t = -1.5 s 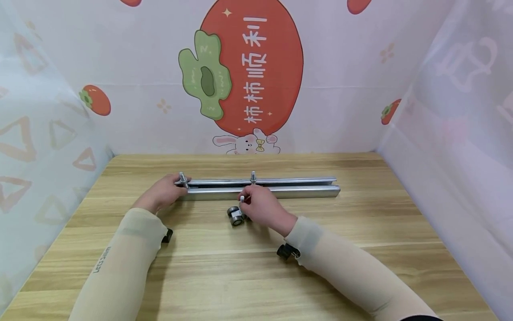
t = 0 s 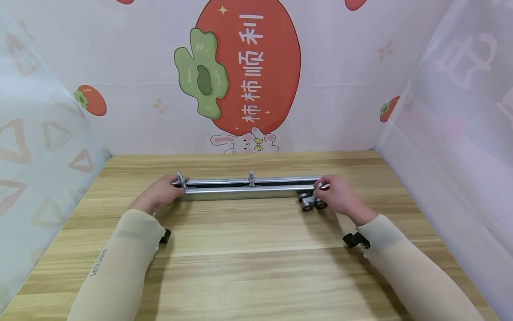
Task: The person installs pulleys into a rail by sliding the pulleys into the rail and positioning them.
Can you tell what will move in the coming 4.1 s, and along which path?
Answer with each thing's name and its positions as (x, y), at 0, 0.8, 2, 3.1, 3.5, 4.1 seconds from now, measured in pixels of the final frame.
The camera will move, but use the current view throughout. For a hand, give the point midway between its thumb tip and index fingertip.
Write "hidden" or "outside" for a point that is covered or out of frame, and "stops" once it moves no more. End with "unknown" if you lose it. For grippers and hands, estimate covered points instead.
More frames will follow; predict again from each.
metal four-wheel pulley with bolt: (313, 201) (355, 196) (347, 186) (333, 186) (324, 184) (323, 183)
right hand: (312, 191) (358, 186) (347, 176) (330, 176) (322, 175) (321, 176)

